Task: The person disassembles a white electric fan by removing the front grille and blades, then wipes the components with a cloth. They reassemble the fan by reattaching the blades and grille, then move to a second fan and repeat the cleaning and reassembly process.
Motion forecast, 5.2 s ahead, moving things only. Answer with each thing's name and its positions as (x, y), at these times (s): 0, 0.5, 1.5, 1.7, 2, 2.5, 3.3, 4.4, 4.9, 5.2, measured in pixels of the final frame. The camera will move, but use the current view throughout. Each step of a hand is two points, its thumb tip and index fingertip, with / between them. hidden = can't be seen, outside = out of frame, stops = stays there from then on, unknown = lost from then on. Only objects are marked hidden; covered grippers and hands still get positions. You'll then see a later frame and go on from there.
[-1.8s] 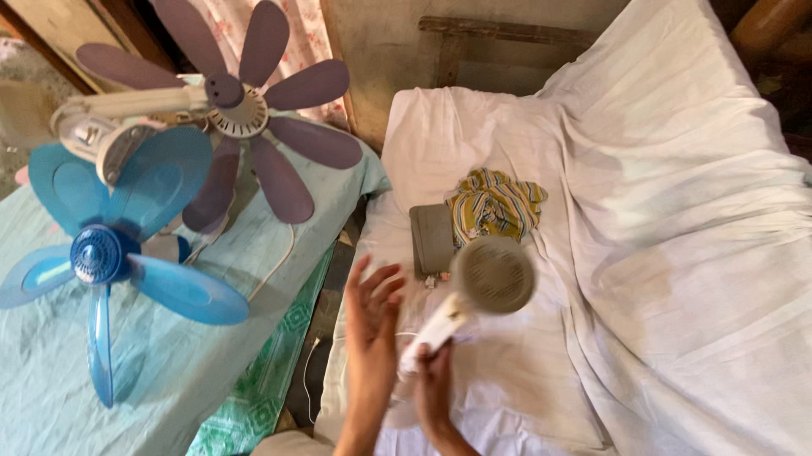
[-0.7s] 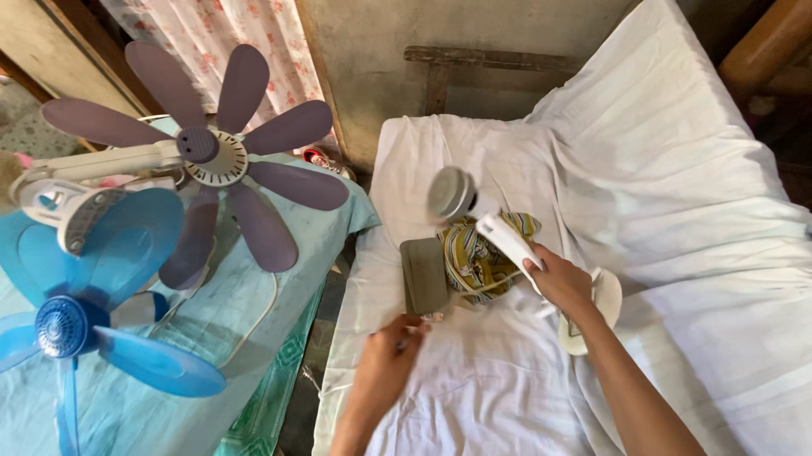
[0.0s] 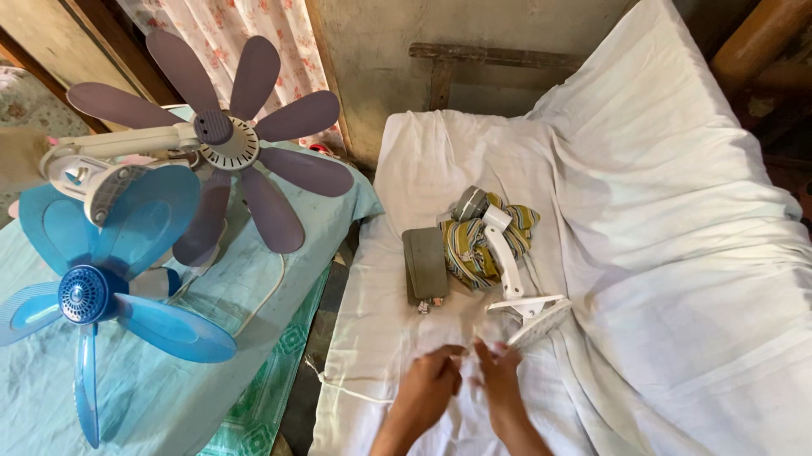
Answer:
left hand: (455, 359)/(463, 351) (463, 323)/(484, 333) (485, 288)/(498, 296) (485, 274)/(490, 277) (472, 271)/(479, 272) (484, 271)/(507, 298) (498, 293)/(512, 323) (464, 290)/(479, 291) (490, 302)/(504, 323) (466, 296)/(475, 306)
right hand: (484, 332)/(483, 333) (495, 353)/(472, 363) (558, 310)/(530, 308) (469, 430)/(456, 446) (504, 399)/(500, 416) (487, 282)/(495, 277) (507, 305)/(514, 295) (457, 380)/(455, 392) (515, 327)/(517, 327) (469, 358)/(480, 327)

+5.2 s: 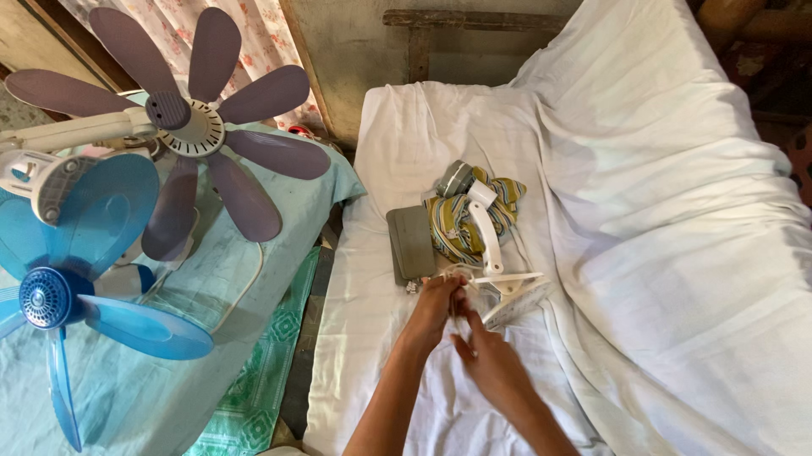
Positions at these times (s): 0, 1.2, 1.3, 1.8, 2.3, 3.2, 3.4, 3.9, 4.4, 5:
white bladeless clip fan with grey motor head: (488, 238) (504, 248) (506, 246) (489, 246) (476, 187) (472, 152) (458, 151) stops
yellow striped cloth: (469, 219) (469, 219) (469, 219) (469, 219) (469, 219) (469, 219) (469, 219) (471, 216) (576, 203) outside
left hand: (453, 277)/(463, 286) (481, 230)/(488, 243) (490, 231)/(497, 247) (485, 227)/(484, 251) (412, 197)/(405, 194) (414, 199)/(412, 183) (404, 217)/(403, 204) (405, 256)/(406, 246) (448, 273)/(442, 236) outside
right hand: (459, 339)/(468, 307) (510, 234)/(512, 236) (518, 237)/(510, 229) (488, 267)/(485, 239) (475, 202)/(473, 180) (484, 169)/(477, 149) (472, 188)/(476, 143) (494, 236)/(497, 231) (637, 205)/(623, 194) (43, 455)/(32, 378)

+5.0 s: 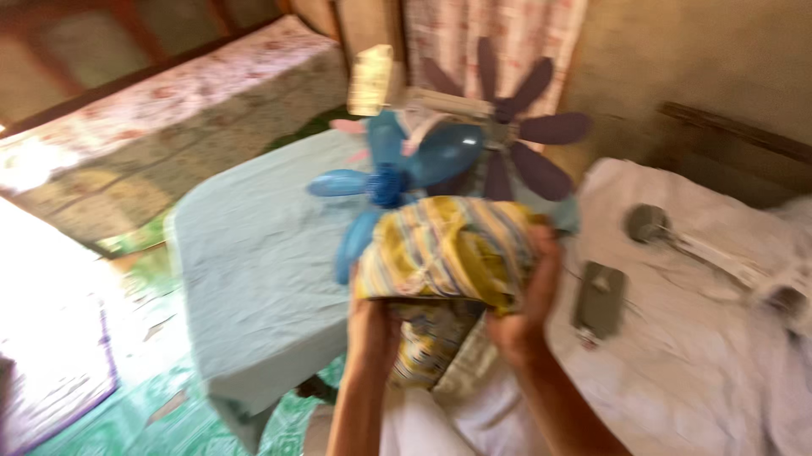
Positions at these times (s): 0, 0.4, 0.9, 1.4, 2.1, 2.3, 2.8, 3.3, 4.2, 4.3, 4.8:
yellow striped cloth: (444, 266) (307, 275) stops
purple-bladed clip fan: (500, 127) (500, 127) (500, 127) (500, 127) (500, 127) (500, 127) (500, 127) (543, 131) (623, 31) (654, 25) (751, 186)
blue five-bladed clip fan: (387, 185) (387, 185) (387, 185) (427, 189) (428, 196) (428, 197) (428, 204) stops
left hand: (372, 279)/(368, 256) (280, 269)/(243, 237) (361, 253)/(355, 230) (425, 240)/(392, 216) (421, 247)/(397, 221) (426, 240)/(386, 213) (448, 170)/(421, 135) (443, 144)/(420, 96) (469, 163)/(449, 136) (480, 169)/(463, 137) (538, 322)/(542, 280)
right hand: (534, 273)/(533, 235) (342, 248)/(339, 236) (406, 218)/(412, 191) (453, 219)/(466, 214) (462, 217)/(472, 213) (471, 202)/(471, 208) (530, 156)/(553, 153) (530, 130)/(555, 121) (620, 70)/(644, 72) (658, 78)/(678, 83) (792, 220)/(767, 191)

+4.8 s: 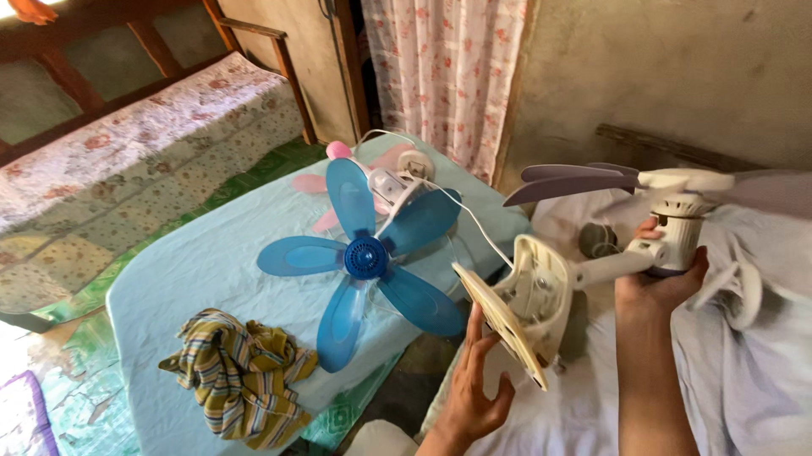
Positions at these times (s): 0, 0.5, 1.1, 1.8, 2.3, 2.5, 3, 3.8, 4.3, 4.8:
purple-bladed clip fan: (672, 215) (721, 307) (646, 392) (621, 421) (582, 384) stops
left hand: (503, 376)/(501, 334) (449, 285)/(461, 275) (469, 230)/(469, 217) (471, 211)/(469, 187) (471, 218)/(477, 210) (472, 222)/(473, 207) (445, 225)/(449, 203) (429, 224)/(422, 190) (483, 218)/(483, 189) (412, 143)/(409, 134)
right hand: (708, 238)/(683, 211) (673, 312)/(646, 289) (579, 314)/(567, 298) (555, 333)/(545, 320) (542, 287)/(534, 277) (522, 252)/(512, 238) (443, 191)/(456, 197) (541, 144)/(524, 161) (614, 302)/(608, 311) (518, 296)/(508, 287)

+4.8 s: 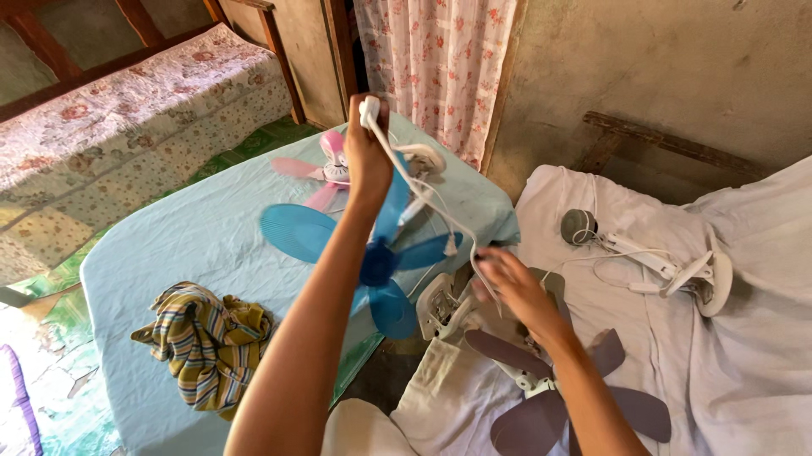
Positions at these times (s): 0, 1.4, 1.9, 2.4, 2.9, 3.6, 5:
blue five-bladed clip fan: (374, 263) (317, 206) (302, 196) stops
left hand: (385, 110)/(380, 100) (472, 88)/(477, 62) (465, 135)/(468, 112) (492, 214)/(491, 202) (631, 315)/(607, 289) (428, 394)/(397, 380) (454, 376)/(462, 348)
right hand: (493, 269)/(485, 261) (313, 235)/(340, 197) (322, 218)/(323, 202) (446, 273)/(438, 269) (516, 398)/(523, 364) outside/(548, 435) (503, 387)/(516, 352)

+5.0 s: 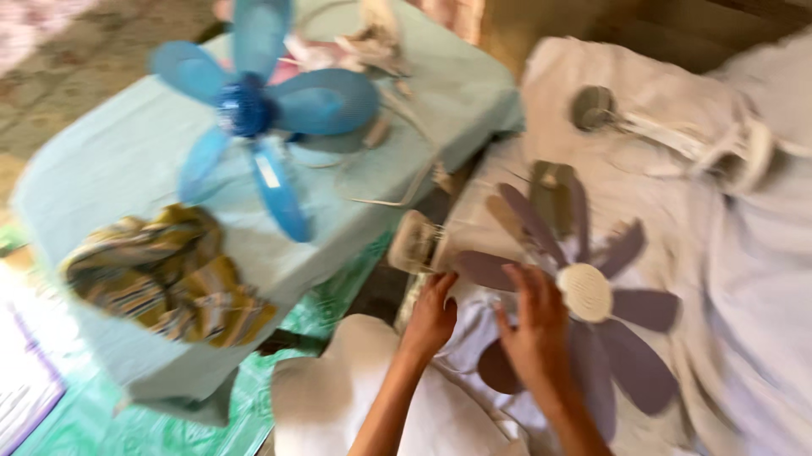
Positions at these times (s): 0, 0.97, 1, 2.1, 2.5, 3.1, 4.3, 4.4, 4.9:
yellow striped cloth: (165, 276) (179, 274) (179, 274) (434, 290) (417, 271) (407, 245) (530, 234) (487, 212) (466, 183)
purple-bladed clip fan: (580, 293) (576, 287) (576, 288) (581, 301) (575, 299) (571, 306) (555, 310) (553, 299) (558, 315)
left hand: (447, 300)/(454, 271) (125, 270)/(112, 265) (125, 270)/(114, 265) (382, 264)/(383, 258) (473, 274)/(467, 250) (409, 250)/(413, 211) (564, 258)/(578, 240) (508, 255)/(504, 207) (455, 168)/(466, 127)
right hand: (498, 307)/(510, 270) (512, 309)/(505, 258) (514, 313)/(503, 258) (516, 304)/(518, 262) (507, 303)/(509, 260) (506, 312)/(506, 266) (506, 354)/(496, 305) (515, 356)/(493, 316) (535, 327)/(533, 301)

